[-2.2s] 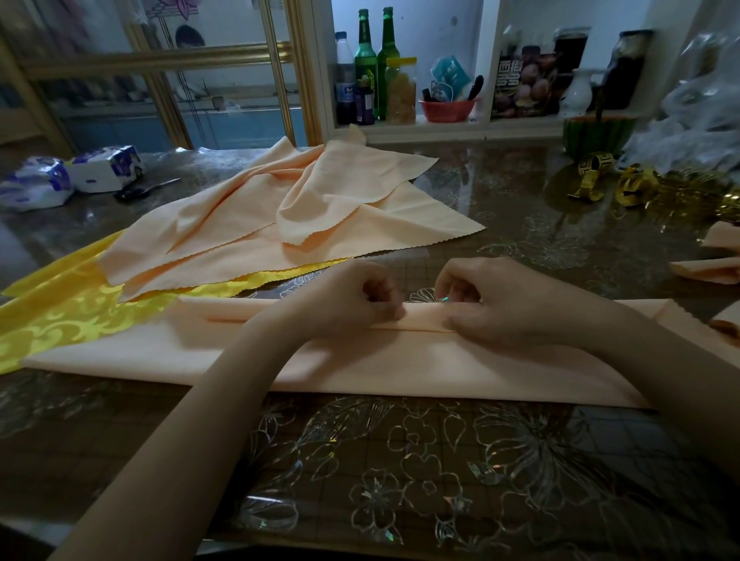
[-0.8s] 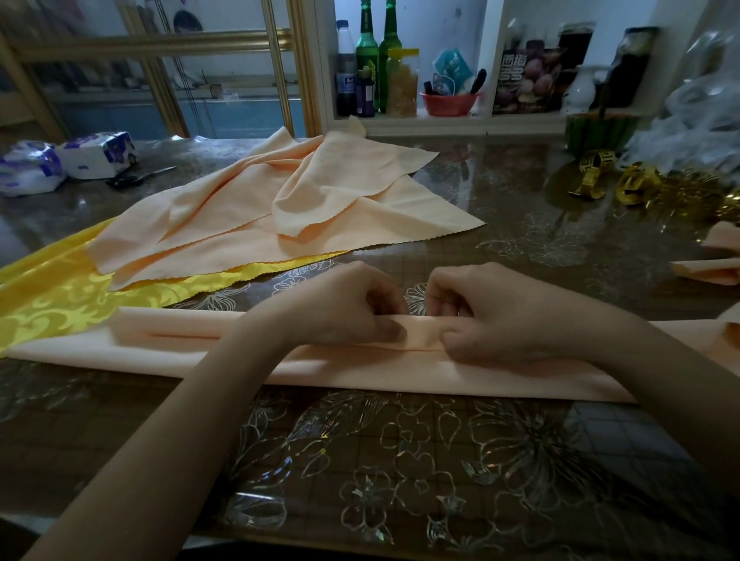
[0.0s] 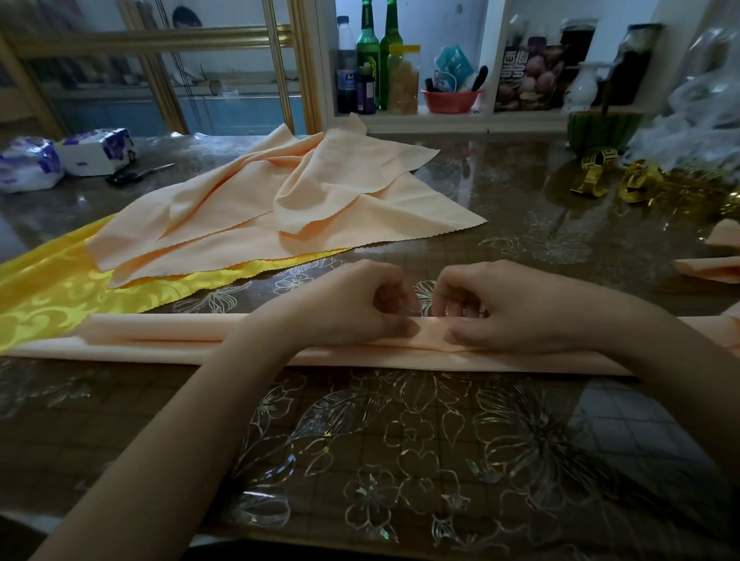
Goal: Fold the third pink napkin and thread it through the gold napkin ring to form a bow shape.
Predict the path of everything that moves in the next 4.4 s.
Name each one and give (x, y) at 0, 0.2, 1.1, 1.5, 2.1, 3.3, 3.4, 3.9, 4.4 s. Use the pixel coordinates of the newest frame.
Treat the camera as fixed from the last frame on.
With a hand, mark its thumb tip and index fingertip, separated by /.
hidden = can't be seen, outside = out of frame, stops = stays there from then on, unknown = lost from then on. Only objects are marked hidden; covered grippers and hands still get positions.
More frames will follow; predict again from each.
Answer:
pink cloth napkin: (422, 345) (424, 345) (441, 358) (442, 356) (468, 356) (469, 383) (468, 382) (424, 381) (398, 370)
left hand: (421, 325)/(419, 313) (419, 335)/(425, 322) (438, 365)/(431, 361) (443, 345)/(427, 331) (448, 350)/(447, 342) (424, 359)/(441, 367) (424, 359)/(449, 374) (401, 336)/(415, 332) (311, 339)/(298, 329)
right hand: (433, 333)/(424, 320) (433, 343)/(425, 324) (441, 364)/(454, 348) (446, 355)/(470, 346) (638, 373)/(640, 373) (477, 378)/(442, 362) (474, 388)/(440, 365) (414, 390)/(420, 380) (408, 385)/(394, 353)

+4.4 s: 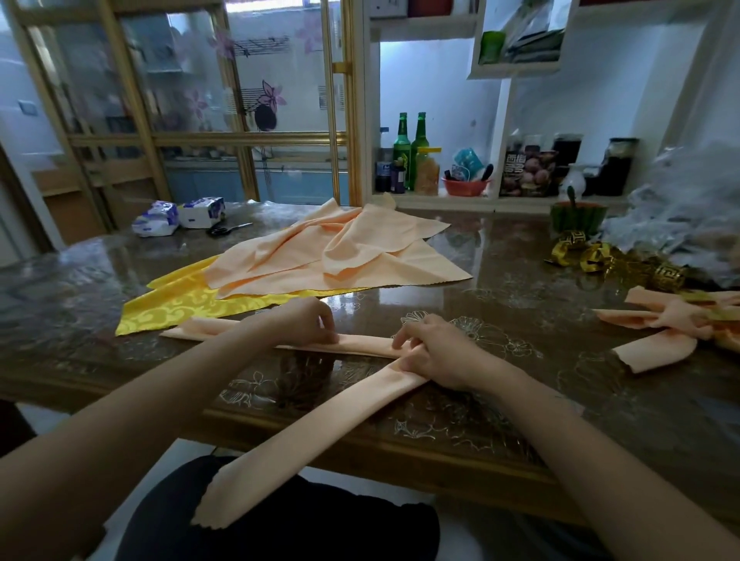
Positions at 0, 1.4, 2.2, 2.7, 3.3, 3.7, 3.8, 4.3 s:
pink cloth napkin: (391, 359) (405, 390) (418, 381) (426, 303) (420, 296) (427, 298) (405, 292) (422, 293)
left hand: (339, 335)/(331, 331) (403, 345)/(398, 344) (425, 368)/(404, 358) (435, 283)/(420, 291) (400, 307)/(390, 305) (418, 284)/(417, 258) (451, 285)/(457, 267) (479, 310)/(500, 300)
right hand: (394, 362)/(388, 345) (405, 351)/(392, 344) (419, 344)/(409, 349) (431, 289)/(424, 274) (443, 295)/(439, 284) (440, 295)/(433, 289) (445, 302)/(436, 294) (593, 273)/(610, 252)

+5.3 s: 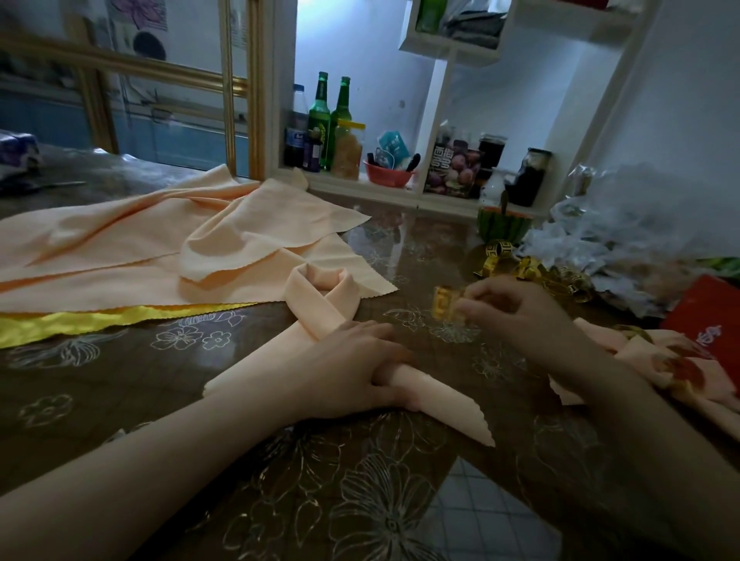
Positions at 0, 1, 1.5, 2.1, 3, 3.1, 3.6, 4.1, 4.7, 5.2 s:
pink cloth napkin: (320, 324) (312, 324) (310, 324) (341, 316) (317, 324) (312, 323) (340, 321) (338, 349) (329, 345) (342, 353)
gold napkin ring: (445, 304) (420, 347) (417, 339) (366, 313) (336, 315) (333, 317) (367, 305) (365, 330) (364, 303) (367, 318)
left hand: (424, 396)/(427, 358) (403, 348)/(415, 352) (428, 361)/(433, 307) (367, 317)/(379, 278) (350, 263)/(348, 238) (362, 280)/(347, 249) (356, 276)/(346, 280) (346, 318)/(350, 317) (376, 326)/(390, 301) (394, 346)/(385, 322)
right hand: (461, 300)/(460, 305) (418, 350)/(405, 340) (410, 343)/(411, 337) (427, 377)/(436, 379) (347, 314)/(330, 310) (344, 320)/(329, 316) (379, 299)/(362, 306) (369, 325)/(350, 320) (372, 308)/(353, 296) (373, 323)/(356, 314)

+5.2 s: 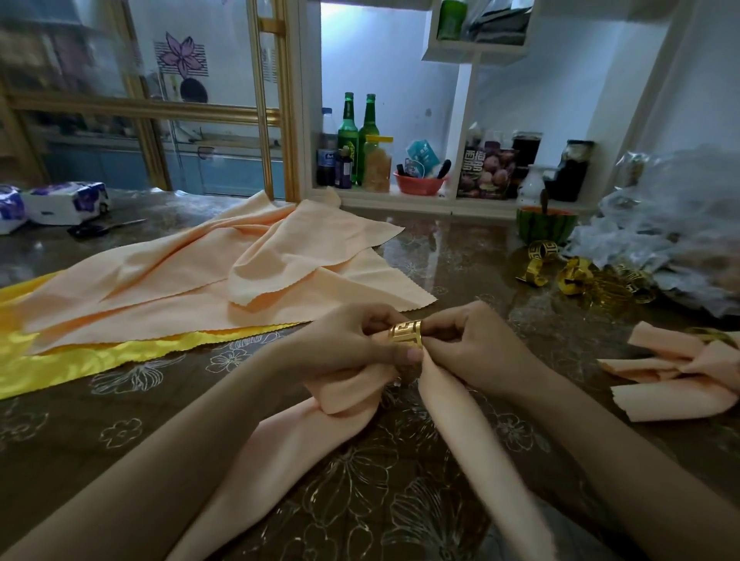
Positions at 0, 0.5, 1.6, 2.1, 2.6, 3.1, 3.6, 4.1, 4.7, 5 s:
pink cloth napkin: (382, 372) (407, 333) (406, 313) (402, 305) (395, 304) (413, 308) (410, 313) (406, 318) (404, 314) (416, 315)
gold napkin ring: (405, 335) (385, 313) (414, 298) (414, 294) (406, 294) (413, 288) (412, 302) (404, 305) (403, 301) (416, 297)
left hand: (434, 364)/(424, 338) (398, 333)/(398, 300) (421, 291)/(419, 297) (411, 306)/(406, 292) (409, 317)/(404, 297) (420, 292)/(432, 306) (418, 287)/(418, 303) (411, 286)/(417, 312) (409, 292)/(404, 303) (415, 291)/(424, 310)
right hand: (411, 340)/(393, 332) (420, 303)/(420, 293) (414, 312)/(407, 306) (431, 315)/(409, 305) (439, 313)/(419, 305) (420, 305)/(399, 307) (416, 304)/(404, 323) (426, 312)/(429, 285) (419, 301)/(402, 305) (429, 294)/(409, 306)

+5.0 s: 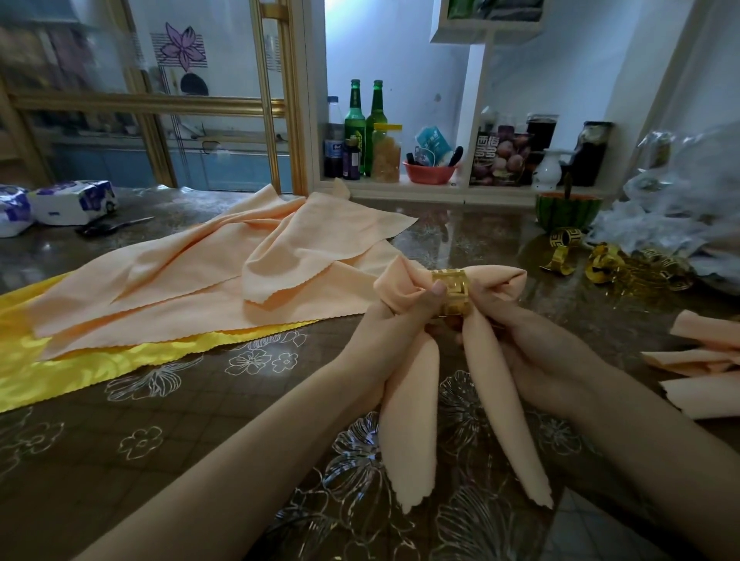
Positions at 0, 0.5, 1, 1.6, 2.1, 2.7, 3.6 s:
pink cloth napkin: (451, 310) (443, 308) (442, 307) (445, 309) (465, 299) (595, 291) (637, 295)
gold napkin ring: (450, 291) (440, 290) (440, 291) (442, 282) (456, 268) (598, 261) (652, 285)
left hand: (450, 285)/(460, 305) (447, 283)/(453, 302) (443, 286)/(457, 297) (438, 284)/(459, 284) (442, 272)/(463, 271) (543, 260)/(551, 281) (595, 315)/(563, 339)
right hand: (466, 288)/(441, 301) (455, 295)/(436, 304) (456, 294)/(441, 315) (459, 294)/(429, 296) (451, 281)/(428, 276) (546, 277)/(540, 282) (611, 333)/(626, 291)

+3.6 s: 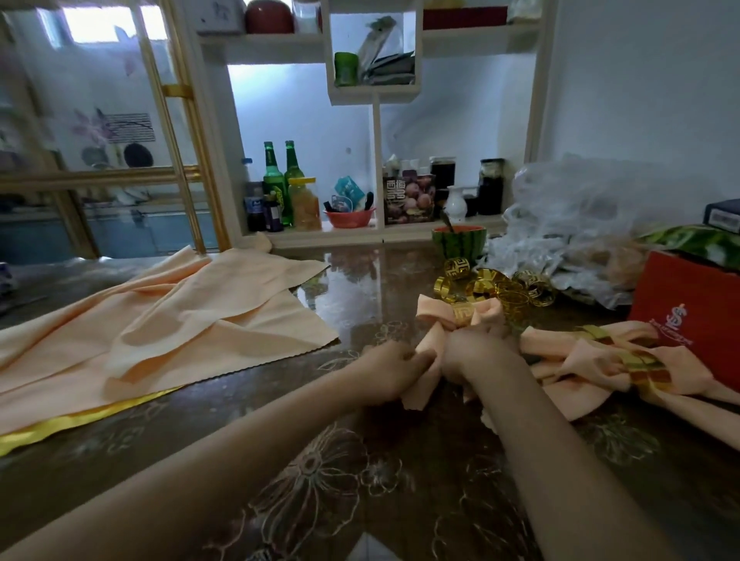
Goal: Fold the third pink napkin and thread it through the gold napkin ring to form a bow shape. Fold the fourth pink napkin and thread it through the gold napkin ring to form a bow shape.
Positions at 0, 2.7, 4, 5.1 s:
pink cloth napkin: (453, 324) (432, 337) stops
gold napkin ring: (464, 313) (442, 323) stops
pink cloth napkin: (208, 307) (176, 406) (173, 449) (201, 284)
left hand: (437, 345)/(423, 370) outside outside outside
right hand: (458, 360)/(475, 316) (44, 515)/(71, 492) (152, 421)/(159, 336) (390, 200)/(381, 193)

